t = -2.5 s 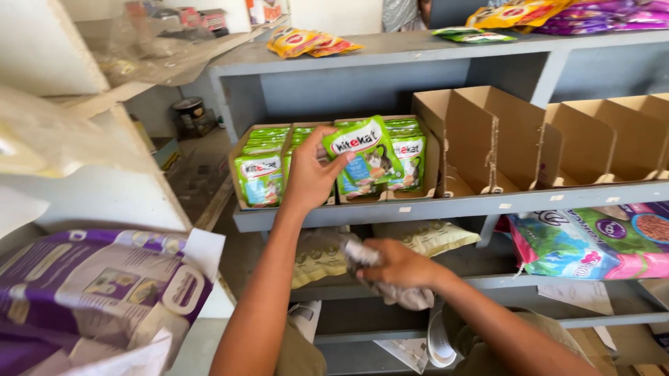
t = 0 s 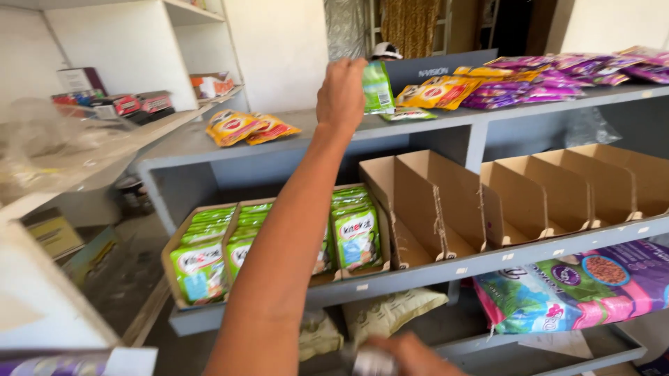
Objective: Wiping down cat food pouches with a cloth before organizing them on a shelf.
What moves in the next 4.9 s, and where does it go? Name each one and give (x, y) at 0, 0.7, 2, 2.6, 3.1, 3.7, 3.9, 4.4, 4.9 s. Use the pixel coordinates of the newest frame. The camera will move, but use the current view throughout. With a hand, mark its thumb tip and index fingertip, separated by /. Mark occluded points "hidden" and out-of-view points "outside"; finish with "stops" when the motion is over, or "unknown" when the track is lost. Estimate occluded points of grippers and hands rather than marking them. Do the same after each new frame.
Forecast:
green Kitekat pouch: (375, 89) (299, 290) (291, 300) (286, 301) (280, 310) (287, 319) (288, 312) (294, 313) (289, 299)
white cloth with black print: (373, 362) (347, 306) (283, 315) (286, 327) (303, 315) (292, 334) (293, 332) (299, 327) (286, 339)
left hand: (348, 88)/(363, 66) (245, 263)/(290, 239) (257, 283)/(297, 271) (260, 278)/(294, 277) (244, 275)/(294, 262) (253, 287)/(302, 277) (257, 284)/(310, 281) (263, 281)/(309, 274) (258, 283)/(302, 279)
right hand: (382, 367)/(361, 353) (320, 288)/(329, 287) (269, 346)/(260, 303) (266, 367)/(256, 322) (289, 322)/(290, 283) (285, 335)/(280, 300) (278, 352)/(271, 313) (286, 329)/(280, 293) (265, 369)/(251, 334)

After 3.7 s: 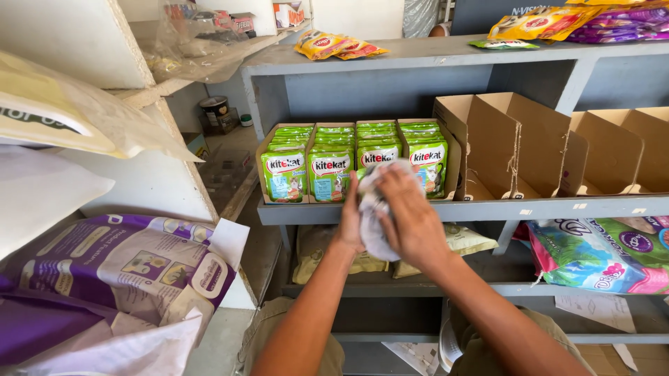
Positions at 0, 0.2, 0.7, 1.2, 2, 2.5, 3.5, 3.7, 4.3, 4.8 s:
green Kitekat pouch: (382, 196) (383, 190) (387, 194) (376, 189) (383, 194) (384, 189) (372, 180) (363, 177) (371, 174) (397, 180)
white cloth with black print: (385, 209) (386, 207) (394, 201) (380, 210) (386, 204) (388, 207) (384, 204) (381, 213) (448, 180) (399, 200)
left hand: (347, 173)/(388, 173) (351, 172)/(397, 177) (355, 171)/(395, 172) (344, 177)/(382, 181) (352, 170)/(390, 169) (356, 178)/(382, 175) (333, 171)/(365, 165) (337, 174)/(353, 164) (339, 158)/(375, 144) (364, 183)/(395, 182)
right hand: (378, 209)/(377, 180) (372, 220)/(369, 189) (382, 202)/(381, 171) (361, 231)/(351, 202) (378, 207)/(372, 178) (370, 217)/(362, 190) (374, 209)/(373, 183) (374, 206)/(393, 170) (467, 167)/(480, 151) (375, 213)/(387, 181)

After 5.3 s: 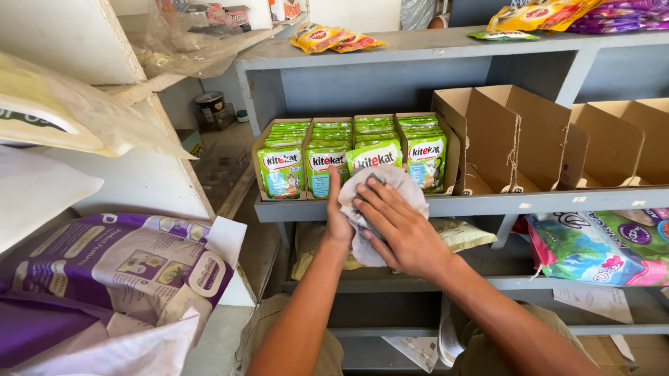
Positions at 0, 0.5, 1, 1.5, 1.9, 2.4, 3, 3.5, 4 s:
green Kitekat pouch: (376, 172) (365, 168) (383, 184) (382, 186) (384, 190) (388, 186) (387, 187) (384, 182) (380, 180)
white cloth with black print: (380, 211) (379, 219) (385, 202) (387, 209) (390, 198) (396, 198) (393, 193) (389, 210) (396, 199)
left hand: (327, 172)/(367, 170) (305, 157)/(343, 153) (333, 169)/(382, 165) (346, 169)/(378, 172) (352, 168)/(383, 167) (359, 165)/(397, 170) (347, 162)/(392, 161) (344, 174)/(380, 173) (346, 167)/(390, 168)
right hand: (362, 229)/(352, 198) (366, 231)/(352, 212) (375, 207)/(365, 177) (367, 218)/(354, 189) (379, 202)/(375, 167) (394, 198)/(395, 160) (387, 194)/(384, 157) (371, 219)/(359, 188) (390, 197)/(388, 163)

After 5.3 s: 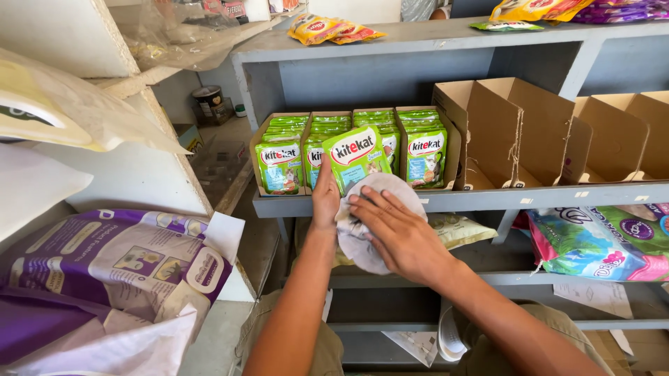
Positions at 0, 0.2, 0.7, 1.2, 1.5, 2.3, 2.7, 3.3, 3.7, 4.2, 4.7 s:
green Kitekat pouch: (359, 163) (371, 167) (370, 165) (374, 165) (367, 165) (370, 160) (365, 165) (351, 164) (355, 166) (352, 164) (358, 168)
white cloth with black print: (376, 221) (387, 209) (373, 219) (388, 200) (389, 203) (380, 208) (374, 214) (380, 216) (375, 225) (384, 212) (379, 220)
left hand: (330, 161)/(333, 140) (333, 166)/(368, 160) (308, 157)/(361, 150) (336, 158)/(370, 155) (329, 159)/(369, 150) (331, 159)/(362, 155) (327, 163)/(355, 156) (313, 160)/(335, 149) (316, 162)/(341, 153) (315, 163)/(339, 148) (326, 166)/(348, 154)
right hand: (364, 232)/(351, 205) (377, 218)/(365, 189) (357, 231)/(344, 207) (379, 202)/(374, 170) (380, 200)/(377, 168) (373, 211)/(364, 182) (359, 229)/(350, 202) (372, 219)/(361, 195) (365, 224)/(356, 202) (377, 210)/(369, 188) (361, 229)/(352, 207)

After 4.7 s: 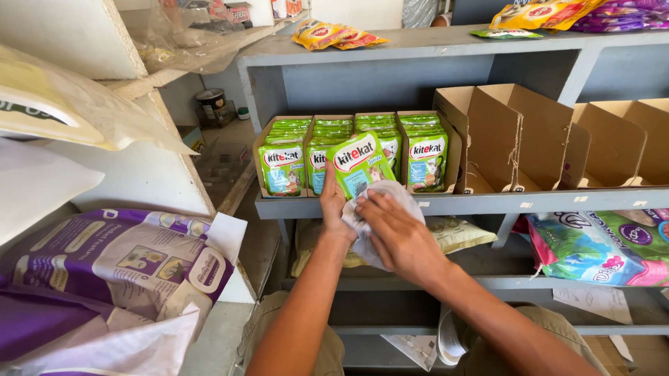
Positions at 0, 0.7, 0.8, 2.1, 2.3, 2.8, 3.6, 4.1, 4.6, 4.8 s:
green Kitekat pouch: (362, 168) (355, 165) (360, 166) (388, 190) (393, 176) (390, 187) (385, 175) (385, 188) (362, 170) (386, 174)
white cloth with black print: (382, 219) (384, 216) (385, 219) (397, 200) (391, 207) (401, 196) (386, 202) (398, 195) (378, 226) (383, 227)
left hand: (330, 166)/(351, 154) (318, 163)/(344, 149) (323, 163)/(347, 150) (345, 166)/(393, 167) (345, 169)/(386, 175) (350, 169)/(392, 174) (338, 169)/(380, 168) (345, 168)/(391, 169) (328, 170)/(356, 147) (343, 168)/(373, 143)
right hand: (364, 228)/(355, 207) (378, 214)/(369, 193) (374, 222)/(364, 201) (384, 207)/(380, 170) (375, 225)/(370, 189) (387, 196)/(386, 163) (371, 216)/(366, 183) (385, 193)/(383, 160) (385, 210)/(379, 183) (374, 211)/(384, 183)

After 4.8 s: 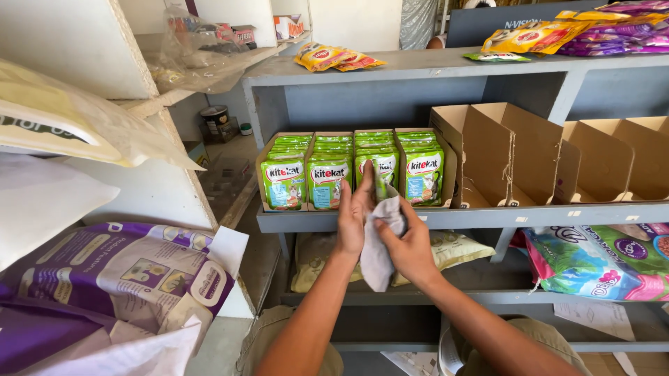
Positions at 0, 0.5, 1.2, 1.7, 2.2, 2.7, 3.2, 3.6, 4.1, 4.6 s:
green Kitekat pouch: (383, 189) (364, 176) (386, 201) (382, 179) (379, 183) (376, 192) (378, 183) (377, 192) (376, 190) (382, 191)
white cloth with black print: (380, 240) (403, 228) (394, 210) (392, 215) (387, 217) (398, 217) (381, 225) (388, 216) (394, 220) (385, 224)
left hand: (342, 183)/(369, 159) (347, 170)/(354, 173) (332, 182)/(377, 179) (340, 183)/(378, 177) (341, 184)/(379, 176) (348, 183)/(378, 175) (345, 188)/(368, 187) (346, 184)/(378, 181) (347, 181)/(380, 178) (349, 192)/(374, 193)
right hand: (372, 225)/(382, 197) (415, 196)/(419, 190) (376, 219)/(371, 183) (375, 219)/(374, 185) (370, 228)/(362, 200) (380, 219)/(375, 190) (362, 235)/(354, 207) (372, 219)/(368, 190) (373, 222)/(371, 191) (366, 230)/(357, 200)

